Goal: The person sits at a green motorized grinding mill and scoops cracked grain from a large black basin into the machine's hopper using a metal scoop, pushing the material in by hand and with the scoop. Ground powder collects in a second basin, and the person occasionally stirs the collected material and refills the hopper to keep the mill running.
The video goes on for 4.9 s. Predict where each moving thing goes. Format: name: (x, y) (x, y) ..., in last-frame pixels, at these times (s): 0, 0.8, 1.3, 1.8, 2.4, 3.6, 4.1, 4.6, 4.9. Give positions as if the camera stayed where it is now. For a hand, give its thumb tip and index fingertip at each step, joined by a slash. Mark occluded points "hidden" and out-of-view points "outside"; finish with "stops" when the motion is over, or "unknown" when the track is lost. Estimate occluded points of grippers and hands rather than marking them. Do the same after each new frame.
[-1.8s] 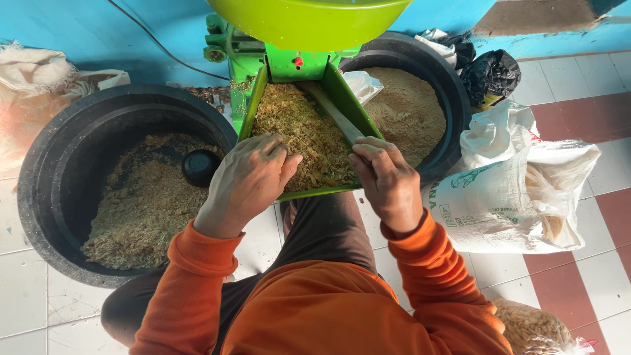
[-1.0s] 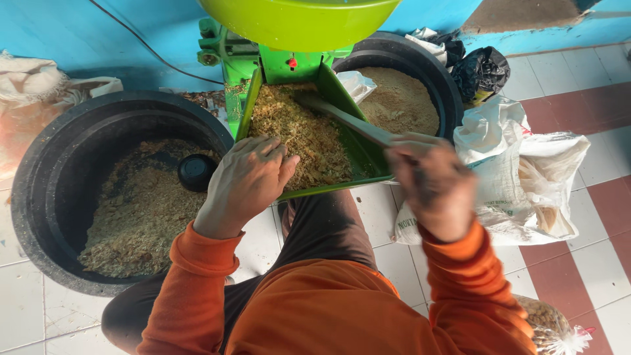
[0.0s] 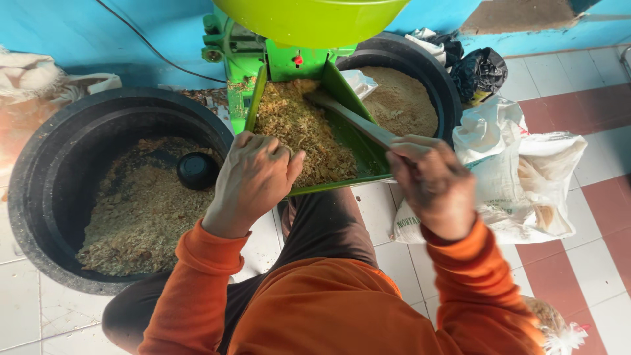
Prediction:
long wooden spatula: (363, 124) (338, 120) (338, 117) (356, 120) (460, 167) (426, 139) (364, 126) (341, 117) (345, 116)
left hand: (301, 154)/(278, 168) (299, 152)/(276, 171) (300, 152)/(276, 169) (304, 155)/(284, 161) stops
right hand: (393, 156)/(401, 148) (346, 154)/(352, 146) (359, 148)/(366, 142) (381, 156)/(390, 150) (533, 182)/(544, 165) (486, 157)/(498, 148) (392, 161)/(401, 156) (355, 151)/(361, 143) (368, 146)/(373, 141)

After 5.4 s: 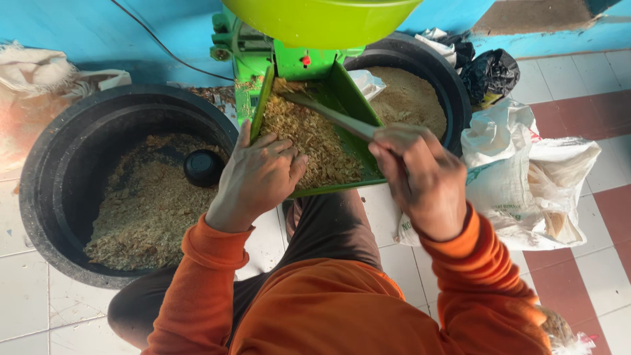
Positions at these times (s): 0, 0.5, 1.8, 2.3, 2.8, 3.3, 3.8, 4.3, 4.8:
long wooden spatula: (345, 120) (328, 120) (366, 127) (420, 144) (353, 121) (357, 126) (386, 126) (333, 128) (328, 124)
left hand: (304, 158)/(293, 156) (304, 158)/(291, 155) (313, 171)/(300, 171) (313, 170)/(299, 171) (311, 168)/(300, 165) (311, 164)/(294, 162) (312, 143)/(283, 122) (309, 150)/(288, 134) (307, 149)/(289, 141)
right hand: (376, 149)/(390, 143) (348, 158)/(355, 151) (388, 152)/(397, 148) (485, 168)/(491, 163) (375, 156)/(383, 150) (386, 154)/(396, 149) (444, 150)/(453, 145) (363, 157)/(372, 153) (350, 159)/(359, 155)

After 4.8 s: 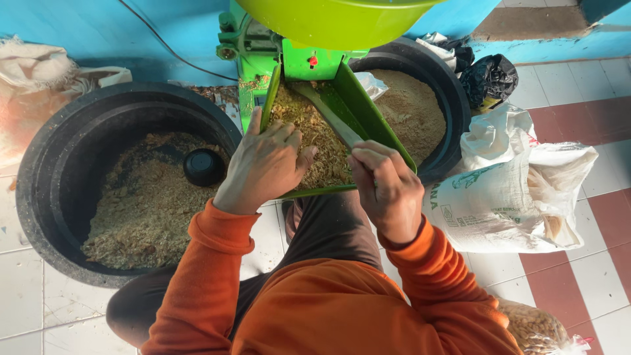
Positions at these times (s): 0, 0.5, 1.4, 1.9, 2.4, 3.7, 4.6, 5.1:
long wooden spatula: (337, 124) (385, 127) (355, 117) (468, 154) (410, 144) (386, 131) (406, 129) (364, 117)
left hand: (313, 149)/(294, 141) (315, 152)/(302, 144) (312, 155)/(302, 147) (325, 147)/(321, 152) (310, 167)/(304, 148) (308, 169)/(283, 172) (304, 171)/(291, 170) (286, 173)/(277, 179)
right hand: (358, 159)/(368, 155) (437, 164)/(451, 158) (370, 147)/(376, 139) (560, 186)/(566, 176) (454, 182)/(466, 172) (414, 161)/(424, 155) (454, 151)/(462, 146) (387, 147)/(395, 141)

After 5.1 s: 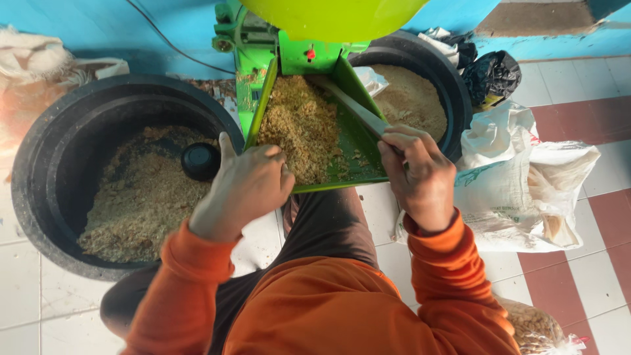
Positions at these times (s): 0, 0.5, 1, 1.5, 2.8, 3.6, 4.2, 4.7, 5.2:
long wooden spatula: (361, 112) (386, 123) (419, 138) (428, 146) (415, 143) (452, 127) (501, 129) (494, 145) (399, 139)
left hand: (282, 169)/(273, 175) (270, 150)/(277, 154) (287, 136)/(290, 125) (276, 139)/(279, 133) (49, 308)/(40, 309) (304, 178)/(322, 170) (378, 157)/(382, 158) (343, 119)/(337, 121) (300, 147)/(296, 133)
right hand: (384, 144)/(392, 138) (427, 152)/(437, 148) (470, 167)/(484, 158) (487, 172)/(501, 167) (471, 174)/(481, 164) (551, 167)/(557, 157) outside outside (446, 184)/(461, 174)

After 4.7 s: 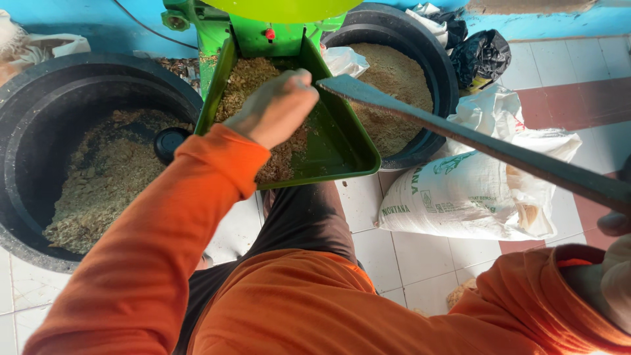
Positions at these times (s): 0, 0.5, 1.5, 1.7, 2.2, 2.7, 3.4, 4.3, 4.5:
long wooden spatula: (468, 136) (360, 134) (354, 134) (317, 112) (309, 105) (303, 102) (309, 100) (302, 118) (304, 122)
left hand: (310, 108)/(304, 109) (257, 140)/(254, 124) (273, 151)/(260, 142) (271, 150)/(259, 135) (271, 150)/(256, 146) (270, 149)/(256, 147) (269, 150)/(257, 143) (266, 140)/(254, 135) (264, 139)/(256, 128)
right hand: (609, 223)/(618, 210) (408, 183)/(423, 174) (410, 176)/(419, 169) (350, 154)/(357, 150) (328, 141)/(336, 135) (320, 139)/(325, 125) (330, 134)/(334, 124) (321, 156)/(327, 149) (317, 158)/(324, 153)

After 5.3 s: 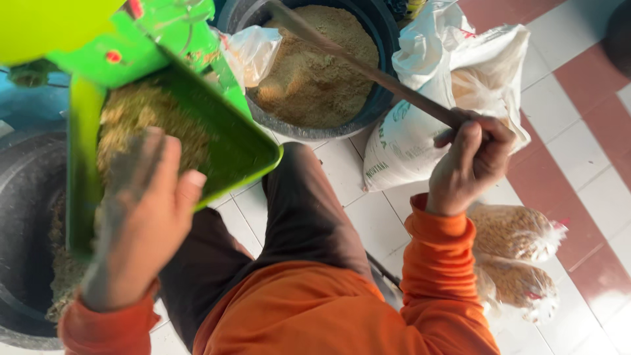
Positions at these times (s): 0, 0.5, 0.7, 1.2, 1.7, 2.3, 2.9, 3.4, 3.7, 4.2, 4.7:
long wooden spatula: (380, 77) (319, 63) (295, 54) (301, 53) (307, 51) (284, 50) (275, 54) (304, 95) (288, 99) (308, 69) hidden
clear plastic spout sleeve: (250, 54) (223, 13) (257, 41) (251, 49) (248, 52) (246, 52) (246, 54) (248, 51) (235, 53) (230, 53) (229, 53)
left hand: (198, 173)/(176, 141) (282, 19)/(281, 22) (266, 31)/(269, 33) (269, 50)/(278, 48) (273, 42)/(275, 45) (271, 42)/(277, 42) (269, 40)/(280, 39) (273, 46)/(277, 42) (272, 55)/(274, 52) (269, 60)/(274, 59) (269, 66)/(272, 66)
right hand: (469, 128)/(468, 126) (362, 48)/(357, 54) (321, 31)/(316, 39) (258, 39)/(260, 38) (328, 39)/(327, 43) (291, 36)/(293, 41) (271, 40)/(272, 46) (325, 88)/(327, 89) (301, 101)/(298, 98) (316, 74)/(318, 67) (320, 92)/(326, 95)

